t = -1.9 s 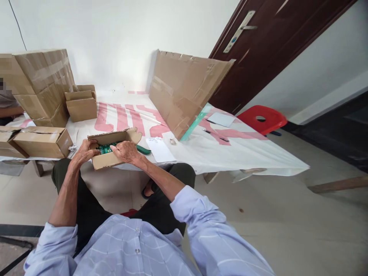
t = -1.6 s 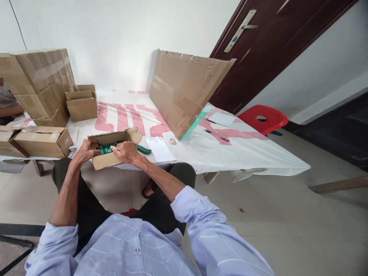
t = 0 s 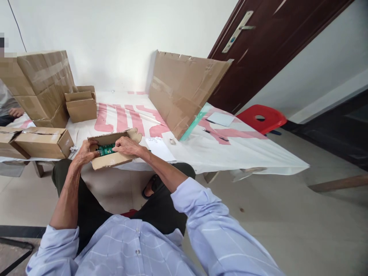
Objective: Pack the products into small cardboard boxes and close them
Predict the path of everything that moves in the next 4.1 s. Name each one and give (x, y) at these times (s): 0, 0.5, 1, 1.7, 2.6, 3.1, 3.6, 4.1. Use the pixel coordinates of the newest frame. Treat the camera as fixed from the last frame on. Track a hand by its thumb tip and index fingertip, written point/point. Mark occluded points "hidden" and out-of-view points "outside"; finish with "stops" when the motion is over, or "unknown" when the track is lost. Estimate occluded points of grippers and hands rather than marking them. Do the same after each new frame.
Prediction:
left hand: (98, 153)/(97, 143) (96, 146)/(96, 143) (114, 162)/(113, 154) (102, 173)/(109, 161) (103, 169)/(109, 158) (103, 167)/(89, 141) (105, 165)/(93, 139) (108, 165)/(93, 138)

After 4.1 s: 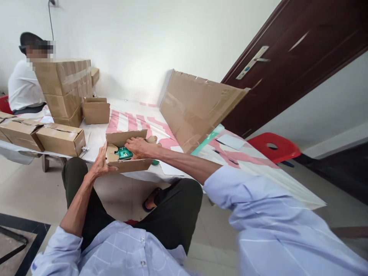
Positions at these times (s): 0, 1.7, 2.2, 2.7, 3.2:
green canister: (125, 153) (124, 129) (120, 101) (106, 113) (105, 108)
left hand: (119, 167)/(109, 139) (118, 147)/(104, 102) (114, 123)/(95, 100) (99, 107)/(102, 118) (109, 113)/(105, 111)
right hand: (131, 158)/(128, 151) (149, 118)/(125, 127) (150, 94)/(122, 88) (109, 111)/(108, 100) (107, 108)/(109, 95)

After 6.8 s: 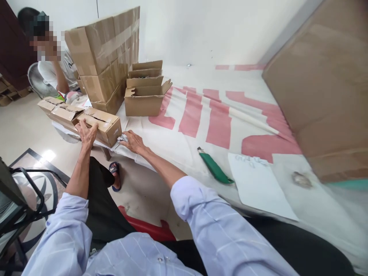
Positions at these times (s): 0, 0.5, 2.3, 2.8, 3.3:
small taped cardboard box: (100, 126) (100, 126) (94, 131) (99, 130) (104, 129)
crumpled white label scraps: (122, 139) (122, 139) (122, 134) (132, 131) (127, 119)
left hand: (96, 125)/(86, 120) (93, 121)/(85, 118) (79, 129)/(74, 129) unknown
right hand: (120, 142)/(121, 135) (121, 140)/(121, 139) (118, 139)/(119, 133) (131, 132)/(130, 129) (130, 119)/(128, 116)

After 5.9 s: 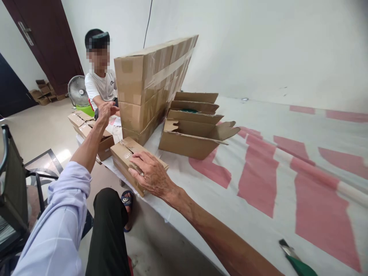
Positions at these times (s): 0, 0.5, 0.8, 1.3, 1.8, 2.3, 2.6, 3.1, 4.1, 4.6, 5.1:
small taped cardboard box: (136, 163) (144, 172) (168, 189) (209, 229) (213, 252) (211, 261) (212, 263) stops
right hand: (131, 169)/(127, 165) (157, 184)/(150, 175) (182, 199)/(184, 181) (235, 235)/(236, 211) (249, 257)/(246, 230) (247, 269)/(242, 241) (249, 271)/(244, 244) (249, 271)/(245, 245) (249, 273)/(245, 247) stops

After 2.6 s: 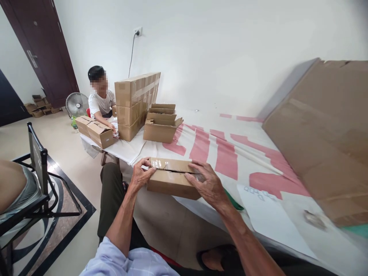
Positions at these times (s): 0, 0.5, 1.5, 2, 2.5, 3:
left hand: (154, 170)/(150, 168) (155, 168)/(150, 167) (153, 169)/(150, 167) (154, 170)/(151, 167) (153, 170)/(151, 167) (167, 183)/(158, 162)

